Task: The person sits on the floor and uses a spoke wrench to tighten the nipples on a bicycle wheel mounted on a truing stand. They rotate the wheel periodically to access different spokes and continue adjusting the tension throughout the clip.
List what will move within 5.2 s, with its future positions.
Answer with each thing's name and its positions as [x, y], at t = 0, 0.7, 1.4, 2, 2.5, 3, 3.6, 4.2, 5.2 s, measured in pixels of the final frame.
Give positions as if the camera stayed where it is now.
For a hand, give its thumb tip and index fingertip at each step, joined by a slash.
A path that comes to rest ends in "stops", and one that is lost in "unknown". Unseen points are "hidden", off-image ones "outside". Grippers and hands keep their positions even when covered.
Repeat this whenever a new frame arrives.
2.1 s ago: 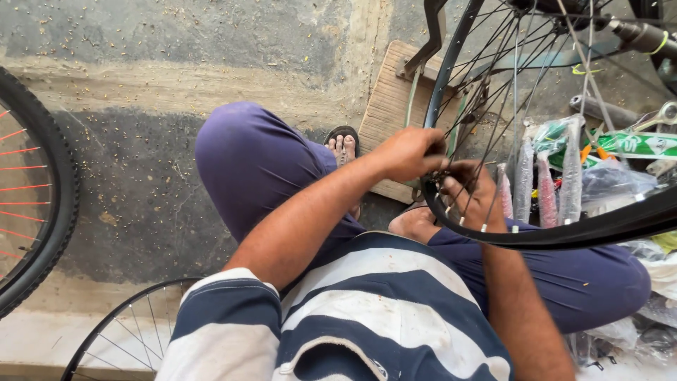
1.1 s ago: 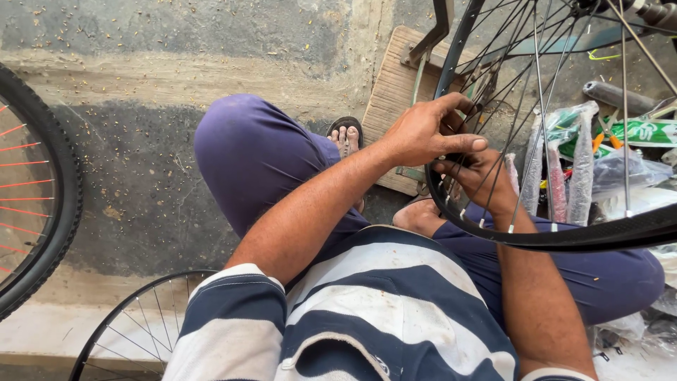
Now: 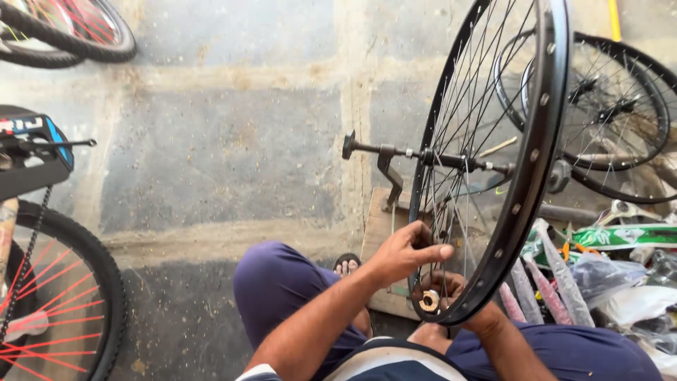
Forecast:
black spoked bicycle wheel: [481, 161] [480, 193] [478, 228] [482, 227] [481, 230] [476, 236] [475, 235] [456, 164] [456, 164]
round metal spoke wrench: [429, 301] hidden hidden hidden [453, 274] [457, 271] [456, 271] [456, 270] hidden
left hand: [448, 253]/[432, 248] [431, 266]/[420, 244] [429, 269]/[418, 249] [431, 264]/[419, 242] [429, 344]/[431, 320] [411, 338]/[412, 315] [416, 337]/[415, 315] [395, 324]/[397, 314] [387, 255]/[381, 249]
right hand: [431, 304]/[418, 288] [420, 283]/[418, 272] [408, 278]/[426, 272] [414, 275]/[414, 256] [457, 275]/[458, 261] [460, 273]/[462, 260] [460, 274]/[462, 260] [458, 272]/[461, 259] [428, 266]/[425, 269]

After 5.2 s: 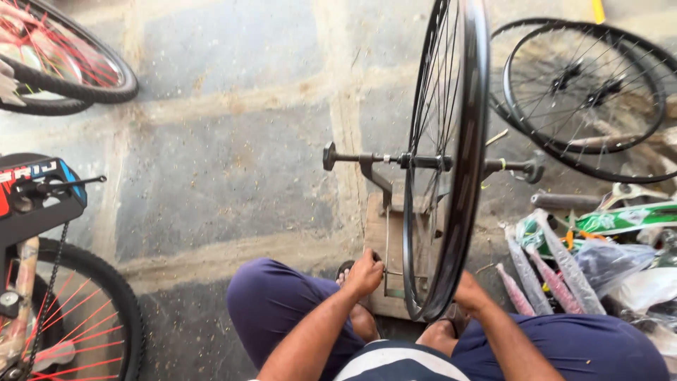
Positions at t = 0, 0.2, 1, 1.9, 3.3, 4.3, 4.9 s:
black spoked bicycle wheel: [442, 162] [442, 162] [416, 196] [423, 191] [436, 153] stops
metal truing stand with wooden base: [400, 228] [400, 228] [400, 228] [400, 228] [390, 212] [389, 217] [388, 223]
left hand: [386, 257]/[380, 252] [385, 253]/[380, 250] [388, 203]/[407, 171] [377, 307]/[367, 266] [358, 135]/[346, 135] stops
right hand: [427, 264]/[425, 267] [425, 269]/[418, 265] [391, 293]/[414, 243] [385, 300]/[410, 247] [490, 146]/[506, 144] [487, 144]/[504, 135] [482, 150]/[503, 136]

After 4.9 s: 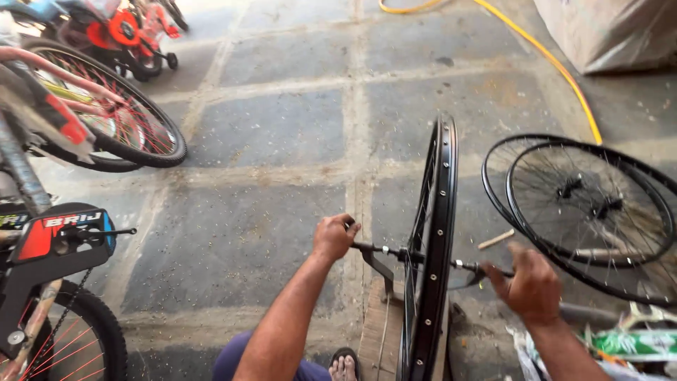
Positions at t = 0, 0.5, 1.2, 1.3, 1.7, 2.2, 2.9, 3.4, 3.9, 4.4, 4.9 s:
black spoked bicycle wheel: [428, 259] [428, 259] [428, 259] [428, 259] [428, 259] [427, 260] [430, 264] [431, 263] [423, 257] [516, 322] outside
metal truing stand with wooden base: [391, 312] [427, 328] [427, 328] [428, 326] [428, 330] [437, 332] [429, 327] [434, 329] [429, 339] stops
left hand: [363, 222]/[355, 220] [356, 229]/[349, 226] [354, 231]/[347, 229] [355, 230]/[347, 228] [354, 229]/[348, 229] [404, 220]/[401, 211] [416, 212]/[418, 200] [420, 215]/[415, 200] [408, 188]/[410, 182] [329, 98]/[384, 87] [495, 206]/[484, 170]
right hand: [483, 253]/[504, 240] [486, 261]/[508, 252] [484, 264]/[507, 243] [486, 262]/[506, 250] [501, 265]/[508, 260] [522, 273]/[504, 275] [530, 280]/[518, 266] [537, 284]/[524, 261] [528, 279]/[535, 258] [433, 364]/[479, 296] [657, 332]/outside

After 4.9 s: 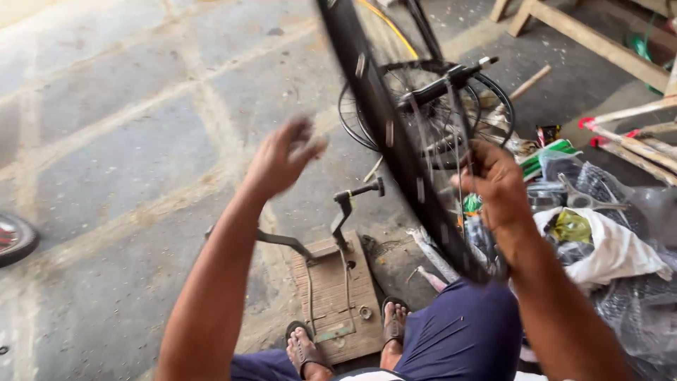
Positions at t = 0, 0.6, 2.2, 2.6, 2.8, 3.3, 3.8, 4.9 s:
black spoked bicycle wheel: [434, 93] [475, 115] hidden hidden hidden [368, 204] stops
black spoked bicycle wheel: hidden hidden outside outside outside outside [100, 255] [341, 198]
metal truing stand with wooden base: [330, 270] [328, 276] [307, 293] [307, 293] [307, 293] [307, 293] [307, 293] [313, 284]
left hand: [318, 144]/[303, 118] [268, 238]/[254, 233] outside outside outside outside [166, 277]/[62, 258] [275, 227]/[270, 217]
right hand: [455, 180]/[462, 148] [465, 142]/[501, 129] unknown

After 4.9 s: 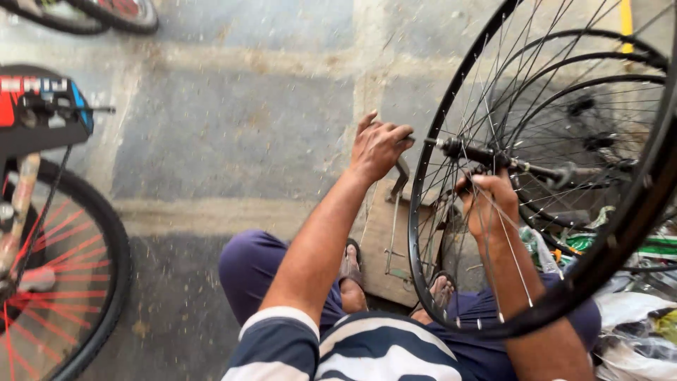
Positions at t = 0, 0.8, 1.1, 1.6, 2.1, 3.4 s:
black spoked bicycle wheel: [508, 157] [479, 173] [483, 171] [479, 159] [489, 160] [476, 165]
metal truing stand with wooden base: [407, 217] [396, 226] [396, 222] [403, 216] [403, 218] [414, 204]
left hand: [412, 144]/[411, 132] [413, 147]/[412, 137] [412, 147]/[412, 137] [409, 147]/[410, 136] [412, 154]/[414, 137] [449, 160]/[448, 135]
right hand: [483, 176]/[481, 165] [478, 181]/[480, 174] [475, 179]/[478, 164] [453, 171]/[465, 166] [461, 180]/[465, 167] [447, 176]/[449, 167]

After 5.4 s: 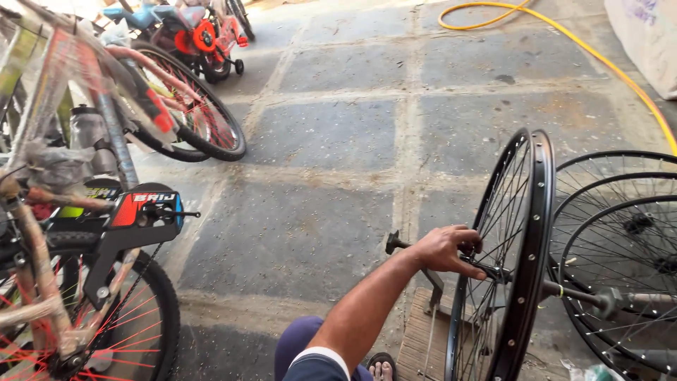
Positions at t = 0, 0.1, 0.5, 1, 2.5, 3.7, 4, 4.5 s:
black spoked bicycle wheel: [502, 273] [503, 274] [485, 279] [490, 289] [479, 282] [485, 285] [490, 285] [511, 285]
metal truing stand with wooden base: [439, 323] [439, 323] [439, 323] [439, 323] [469, 326] [463, 331] [460, 326] [447, 328]
left hand: [485, 281]/[479, 253] [486, 283]/[478, 253] [476, 284]/[475, 256] [477, 290]/[473, 258] [470, 294]/[477, 259] [476, 302]/[473, 266] [467, 297]/[467, 255] [448, 240]/[434, 249]

